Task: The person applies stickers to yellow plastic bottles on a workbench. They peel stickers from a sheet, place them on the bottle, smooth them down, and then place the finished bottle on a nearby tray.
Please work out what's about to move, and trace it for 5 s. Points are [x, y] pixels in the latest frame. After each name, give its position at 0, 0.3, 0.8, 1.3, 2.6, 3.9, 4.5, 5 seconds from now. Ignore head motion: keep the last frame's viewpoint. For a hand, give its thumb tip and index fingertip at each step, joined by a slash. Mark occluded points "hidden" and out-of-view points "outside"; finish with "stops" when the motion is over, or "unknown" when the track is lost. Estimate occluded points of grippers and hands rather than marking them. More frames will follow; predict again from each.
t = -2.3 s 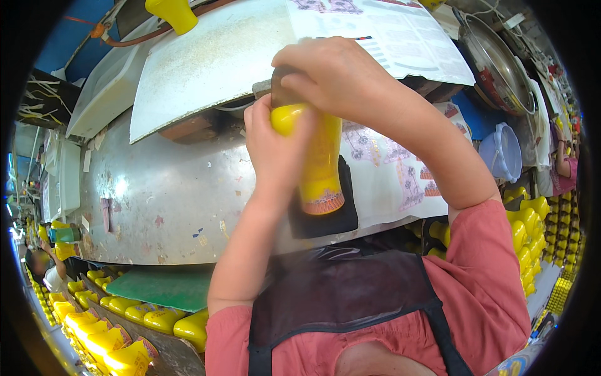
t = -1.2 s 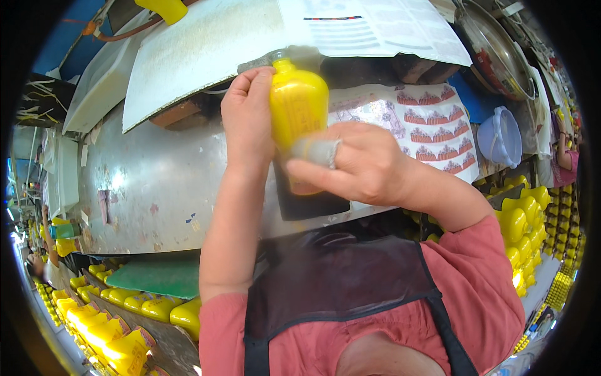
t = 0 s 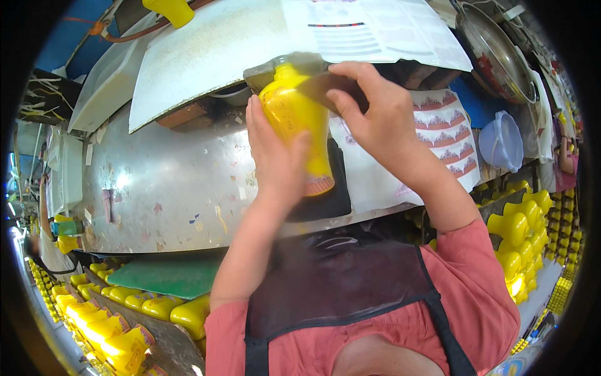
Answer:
flat brown scraper: [329, 91] [303, 64] [296, 66] [346, 113] [411, 221] [358, 13] [358, 16] [367, 44]
purple floral sticker: hidden hidden hidden hidden hidden outside [335, 2] [323, 17]
right hand: [332, 99]/[332, 77] [301, 60]/[294, 49] [305, 71]/[298, 62] [349, 134]/[345, 124] [410, 189]/[410, 184] outside outside [341, 5]/outside

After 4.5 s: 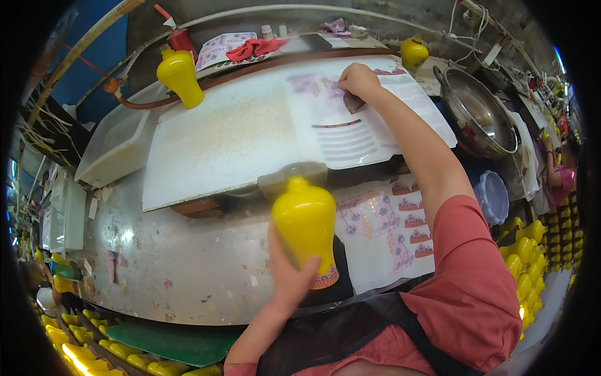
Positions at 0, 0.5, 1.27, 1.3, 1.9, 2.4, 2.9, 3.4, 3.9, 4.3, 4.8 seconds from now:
flat brown scraper: [353, 102] [365, 151] [403, 275] [399, 277] [352, 240] [353, 242] [354, 266] [352, 270] [359, 267] [349, 269] [350, 270]
purple floral sticker: [332, 88] [328, 126] [349, 267] [347, 267] [312, 231] [313, 231] [312, 223] [308, 221] [306, 223] stops
left hand: [316, 257]/[275, 220] [308, 192]/[283, 159] [332, 269]/[335, 224] [330, 271]/[330, 225] [297, 228]/[273, 197] [313, 240]/[268, 205] [298, 245]/[270, 211] [298, 241]/[272, 208] [295, 245]/[270, 211] [304, 237]/[270, 200] [318, 240]/[299, 199]
right hand: [342, 86]/[343, 84] [343, 113]/[336, 107] [358, 253]/[355, 248] [357, 255]/[357, 250] [321, 197]/[325, 189] [310, 213]/[300, 186] [327, 241]/[333, 184] [322, 241]/[333, 186] [331, 235]/[332, 187] [320, 233]/[329, 186] [321, 237]/[328, 188]

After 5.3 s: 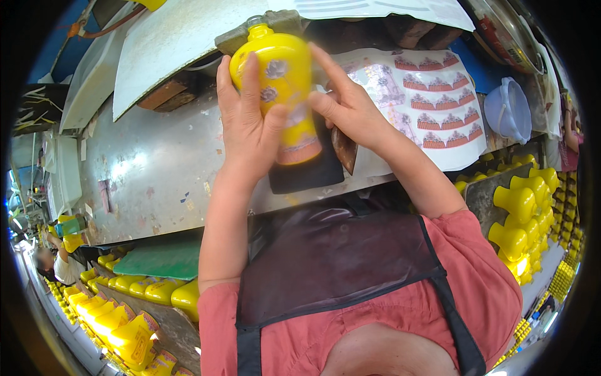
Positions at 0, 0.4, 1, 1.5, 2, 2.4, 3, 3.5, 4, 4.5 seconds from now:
flat brown scraper: [345, 150] [338, 146] [346, 137] [342, 148] [331, 124] [333, 116] [336, 112] [343, 116] [338, 112] [354, 136]
purple floral sticker: [276, 95] [276, 94] [283, 93] [288, 94] [289, 95] [291, 95] [289, 96] [292, 96] [289, 96] [281, 94]
left hand: [293, 104]/[263, 52] [282, 99]/[255, 54] [248, 81]/[230, 50] [279, 102]/[231, 64] [299, 106]/[241, 64] [303, 106]/[241, 63] [303, 108]/[240, 62] [283, 82]/[236, 48] [245, 53]/[246, 46] [253, 77]/[229, 56]
right hand: [303, 102]/[315, 47] [299, 99]/[310, 43] [302, 96]/[304, 41] [303, 114]/[313, 45] [293, 84]/[264, 56] [285, 79]/[259, 49] [285, 85]/[256, 55] [289, 72]/[291, 36] [280, 71]/[286, 36] [309, 101]/[305, 47]

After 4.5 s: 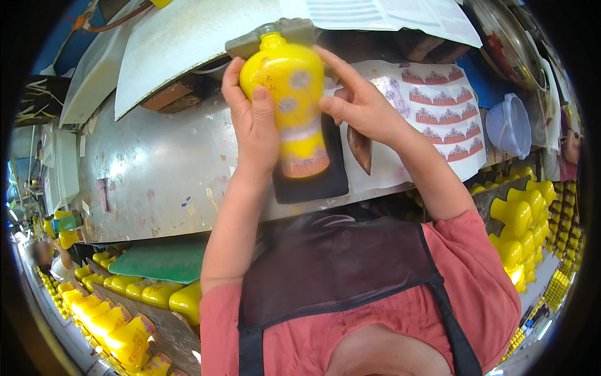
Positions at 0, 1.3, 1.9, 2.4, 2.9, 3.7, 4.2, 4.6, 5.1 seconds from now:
flat brown scraper: [360, 149] [367, 150] [375, 135] [374, 132] [372, 142] [350, 160] [353, 156] [347, 159] [349, 159]
purple floral sticker: [290, 104] [293, 102] [320, 102] [327, 95] [310, 93] [287, 98] stops
left hand: [264, 86]/[238, 61] [265, 119]/[228, 86] [330, 145]/[253, 105] [336, 143]/[248, 107] [328, 159]/[246, 104] [283, 121]/[249, 96] [248, 117]/[236, 88] [289, 114]/[242, 79] [291, 118]/[241, 79]
right hand: [317, 112]/[315, 57] [335, 100]/[332, 59] [347, 65]/[323, 82] [350, 62]/[321, 81] [345, 72]/[329, 64] [310, 116]/[322, 52] [316, 100]/[325, 53] [305, 115]/[321, 57] [309, 119]/[323, 54]

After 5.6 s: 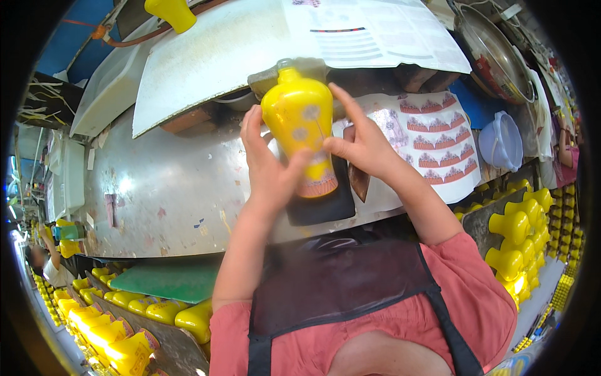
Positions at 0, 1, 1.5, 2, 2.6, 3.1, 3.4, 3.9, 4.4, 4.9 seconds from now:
flat brown scraper: [359, 180] [349, 157] [326, 97] [321, 167] [318, 119] [320, 178] [334, 118] [318, 165] [334, 162] [350, 191]
purple floral sticker: [302, 133] [308, 137] [313, 133] [298, 136] [307, 145] [291, 138] [283, 138] [315, 131] [320, 129] [327, 128]
left hand: [303, 145]/[256, 105] [316, 134]/[274, 87] [312, 133]/[269, 86] [270, 111]/[263, 92] [289, 124]/[262, 92] [271, 119]/[255, 99] [248, 118]/[274, 99] [268, 128]/[257, 100] [291, 152]/[259, 106] [295, 156]/[267, 108]
right hand: [323, 141]/[334, 87] [311, 117]/[292, 94] [331, 88]/[320, 74] [337, 175]/[332, 174] [316, 125]/[322, 100] [333, 184]/[334, 184] [333, 122]/[336, 107] [326, 174]/[324, 171] [340, 168]/[336, 155] [318, 154]/[343, 101]

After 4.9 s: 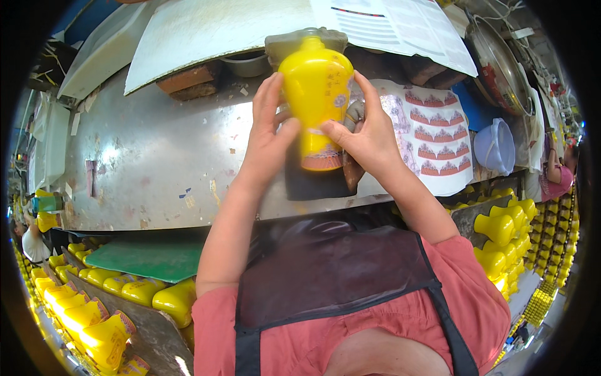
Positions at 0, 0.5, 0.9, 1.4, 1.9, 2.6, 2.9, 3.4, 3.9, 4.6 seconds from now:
flat brown scraper: [353, 169] [395, 121] [325, 162] [320, 146] [324, 48] [324, 44] [359, 48] [336, 40] [342, 54] [350, 75]
purple floral sticker: [338, 102] [343, 102] [346, 103] [345, 100] [326, 107] [321, 110] [322, 110] [323, 111] [322, 110] [308, 110]
left hand: [301, 126]/[278, 73] [273, 87]/[285, 67] [242, 89]/[284, 63] [269, 78]/[288, 66] [315, 93]/[274, 62] [303, 66]/[299, 56] [301, 65]/[298, 56] [306, 77]/[288, 54] [282, 72]/[278, 53] [274, 64]/[282, 55]
right hand: [326, 127]/[355, 80] [377, 114]/[379, 105] [339, 169]/[326, 165] [336, 150]/[314, 137] [334, 53]/[335, 32] [334, 43]/[332, 24] [356, 51]/[360, 29] [334, 42]/[332, 27] [326, 83]/[313, 67] [352, 102]/[350, 83]

